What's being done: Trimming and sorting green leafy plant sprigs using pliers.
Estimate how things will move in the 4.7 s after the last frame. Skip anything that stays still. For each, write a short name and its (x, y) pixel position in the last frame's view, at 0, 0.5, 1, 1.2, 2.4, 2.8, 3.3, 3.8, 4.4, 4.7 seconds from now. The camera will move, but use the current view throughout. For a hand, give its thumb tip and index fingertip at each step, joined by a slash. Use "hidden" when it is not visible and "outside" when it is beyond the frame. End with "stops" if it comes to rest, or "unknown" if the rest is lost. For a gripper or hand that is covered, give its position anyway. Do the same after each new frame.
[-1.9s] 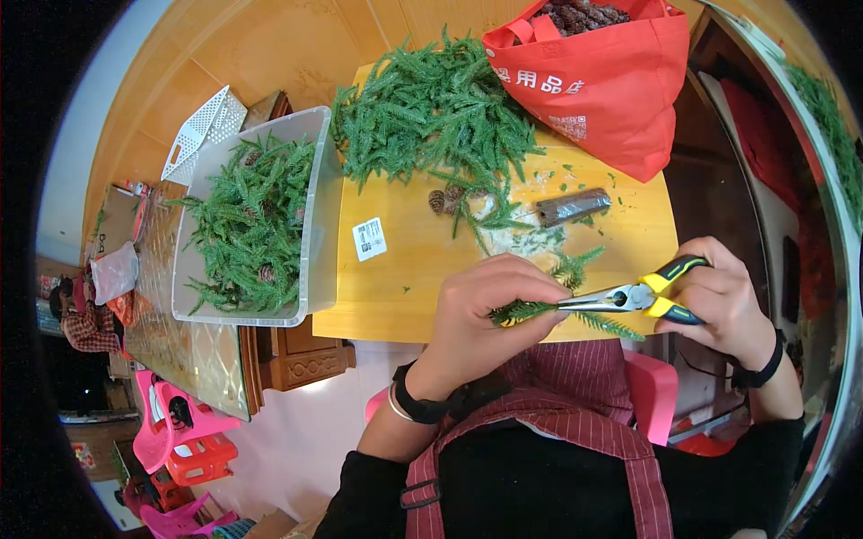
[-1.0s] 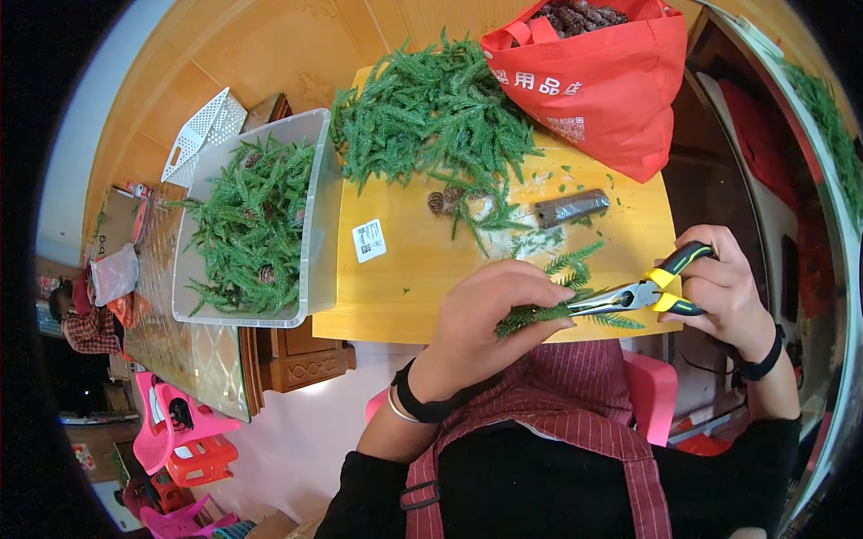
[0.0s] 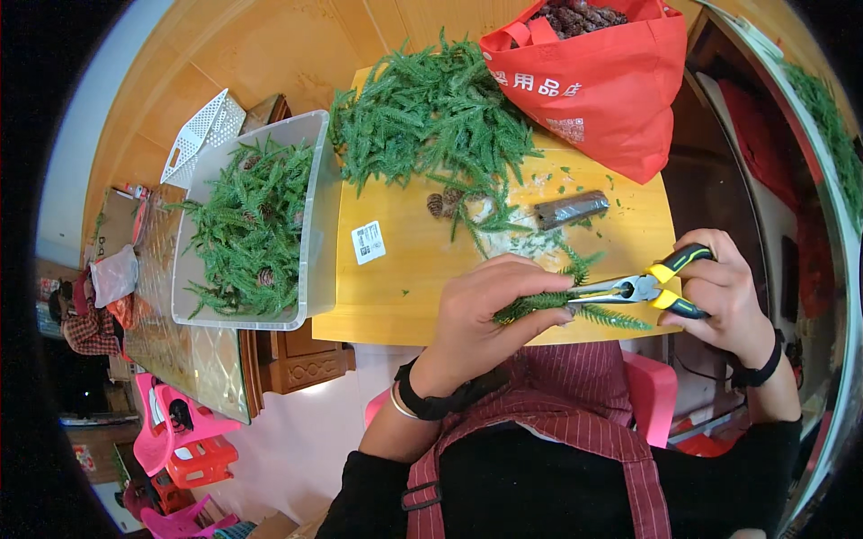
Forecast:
yellow and black needle-nose pliers: (647, 287) (636, 292) (629, 280) (627, 279) (640, 249) stops
green sprig with pine cone: (556, 299) (550, 302) (545, 291) (542, 292) (219, 253) hidden hidden hidden hidden hidden
branched green fir sprig: hidden hidden hidden hidden hidden hidden hidden (470, 196) (516, 228) (524, 230)
left hand: (564, 317)/(565, 284) (559, 321)/(558, 282) (555, 300)/(552, 277) (555, 302)/(549, 274) (205, 280)/(184, 260) (207, 277)/(174, 256) (252, 259)/(259, 244) (468, 205)/(465, 181) (504, 223)/(491, 218) (505, 224)/(485, 210)
right hand: (661, 326)/(689, 293) (654, 328)/(679, 304) (646, 321)/(678, 304) (645, 324)/(678, 304) (648, 284)/(656, 273) (651, 288)/(658, 273) (680, 285)/(686, 267) (631, 325)/(637, 295) (555, 236)/(552, 201) (565, 228)/(559, 202)

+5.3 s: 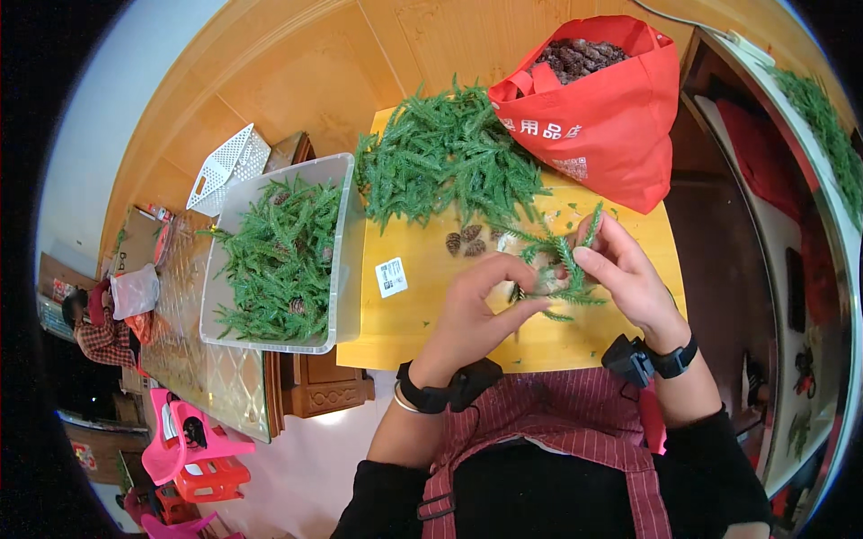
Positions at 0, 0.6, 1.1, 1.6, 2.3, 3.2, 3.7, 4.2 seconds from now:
branched green fir sprig: (550, 276) (531, 282) (535, 297) (540, 301) (542, 301) (539, 297) (564, 304) (551, 299)
left hand: (545, 308)/(534, 295) (528, 285)/(517, 275) (520, 274)/(529, 267) (532, 276)/(538, 277) (548, 298)/(546, 277) (542, 286)/(534, 271) (540, 304)/(549, 283) (558, 298)/(542, 269)
right hand: (577, 256)/(570, 235) (576, 269)/(576, 246) (561, 339)/(557, 236) (565, 339)/(551, 260) (563, 333)/(561, 269) (576, 309)/(568, 259) (588, 286)/(579, 274) (583, 284)/(580, 258)

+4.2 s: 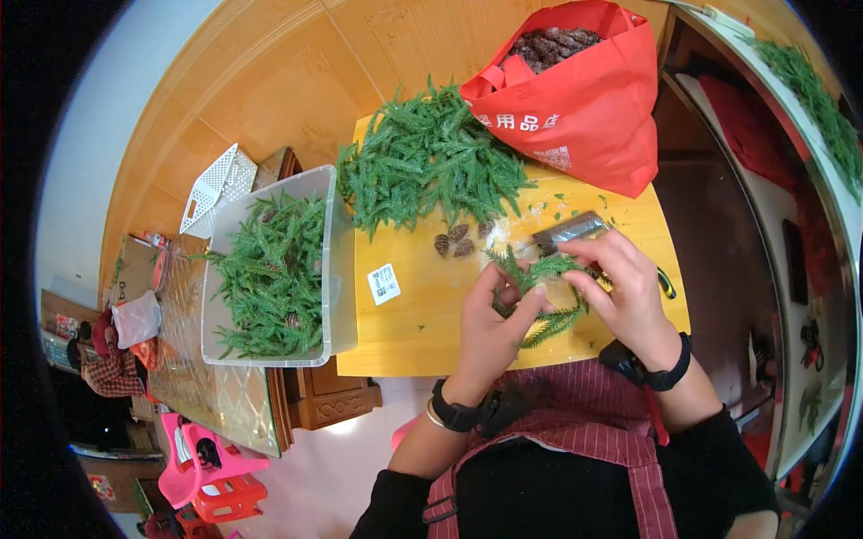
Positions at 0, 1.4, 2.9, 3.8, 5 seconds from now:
branched green fir sprig: (542, 294) (529, 328) (532, 337) (523, 321) (542, 295)
small green fir sprig: hidden (557, 280) (533, 253) (463, 195) hidden
left hand: (549, 292)/(531, 264) (518, 289)/(514, 285) (534, 316)/(522, 310) (512, 288)/(509, 269) (538, 300)/(535, 286)
right hand: (574, 276)/(568, 250) (573, 270)/(553, 242) (537, 255)/(532, 277) (577, 260)/(566, 279) (555, 302)/(544, 271)

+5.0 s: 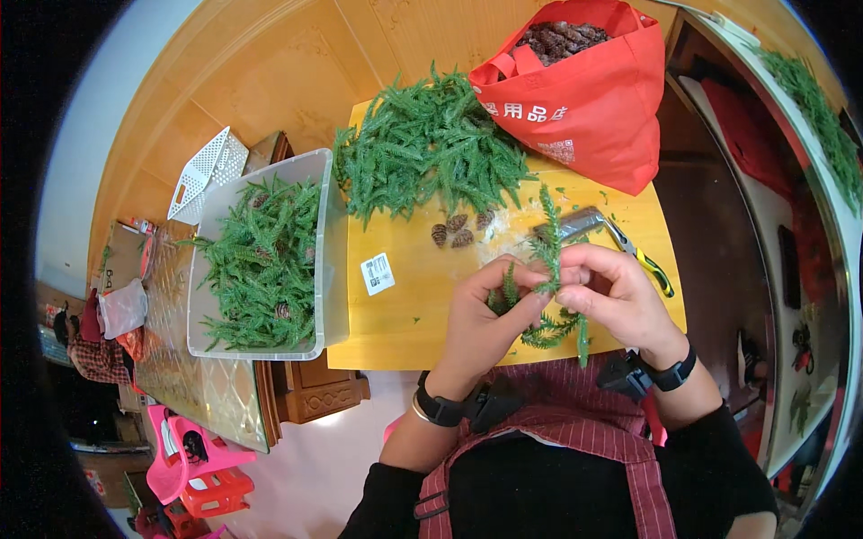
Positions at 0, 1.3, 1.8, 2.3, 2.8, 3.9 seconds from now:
branched green fir sprig: (547, 290) (555, 286) (565, 291) (562, 291) (568, 305) (571, 328)
left hand: (544, 295)/(541, 280) (552, 294)/(544, 278) (555, 298)/(550, 293) (555, 280)/(553, 283) (557, 277)/(556, 278) (569, 298)/(561, 296)
right hand: (561, 298)/(551, 265) (571, 299)/(560, 259) (578, 303)/(576, 274) (578, 295)/(586, 281) (588, 294)/(578, 288) (584, 325)/(585, 311)

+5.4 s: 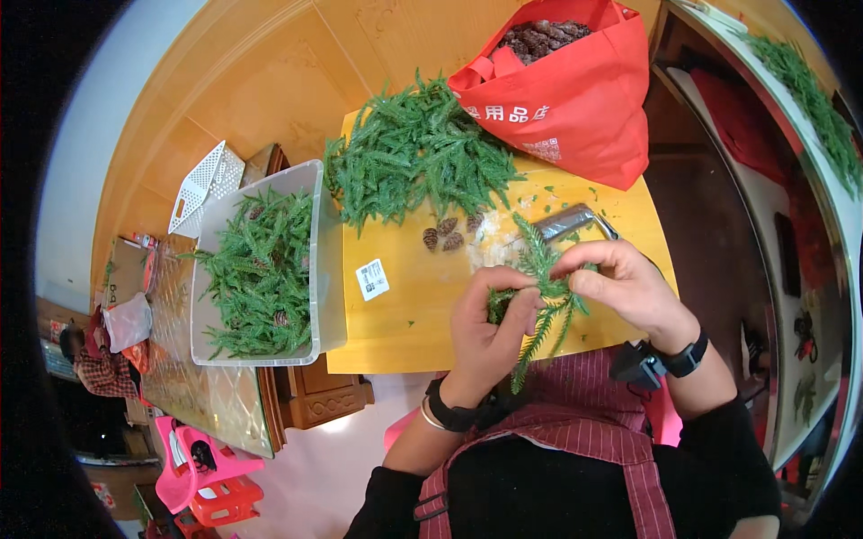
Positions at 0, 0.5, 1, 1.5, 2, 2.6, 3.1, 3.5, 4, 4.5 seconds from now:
branched green fir sprig: (547, 290) (556, 297) (555, 292) (560, 313) (561, 324) (546, 295) (567, 302) (571, 300) (564, 312) (565, 284)
left hand: (530, 290)/(525, 280) (543, 299)/(541, 294) (543, 284)/(535, 287) (544, 301)/(537, 294) (557, 310)/(551, 305) (533, 293)/(524, 282) (563, 326)/(559, 313) (561, 320)/(558, 310) (556, 292)/(550, 291) (552, 311)/(556, 301)
right hand: (563, 297)/(554, 285) (574, 298)/(566, 273) (569, 295)/(567, 267) (576, 283)/(568, 291) (578, 333)/(593, 319) (570, 305)/(573, 280) (578, 322)/(573, 308) (581, 319)/(574, 302) (593, 299)/(582, 287) (579, 321)/(573, 271)

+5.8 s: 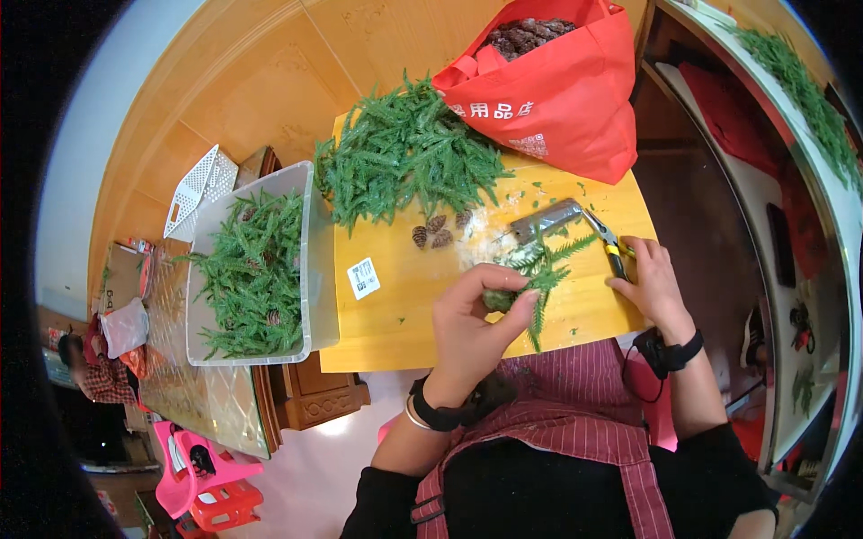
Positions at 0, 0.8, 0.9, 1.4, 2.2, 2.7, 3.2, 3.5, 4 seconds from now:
yellow and black needle-nose pliers: (612, 247) (574, 324) (569, 327) (561, 333) (554, 318) (591, 349) (582, 356) stops
branched green fir sprig: (542, 276) (526, 302) (525, 307) (530, 307) (514, 308) (516, 298) stops
left hand: (533, 297)/(521, 281) (530, 325)/(515, 317) (526, 329)/(509, 323) (527, 339)/(509, 340) (514, 326)/(503, 316) (505, 323)/(497, 315) (519, 334)/(512, 326) (507, 325)/(496, 314) (519, 334)/(512, 326)
right hand: (621, 276)/(631, 244) (580, 362)/(597, 343) (576, 358)/(592, 341) (577, 353)/(597, 347) (571, 341)/(581, 335) (608, 391)/(587, 370) (597, 392)/(582, 375) (605, 394)/(582, 362) (604, 394)/(581, 371)

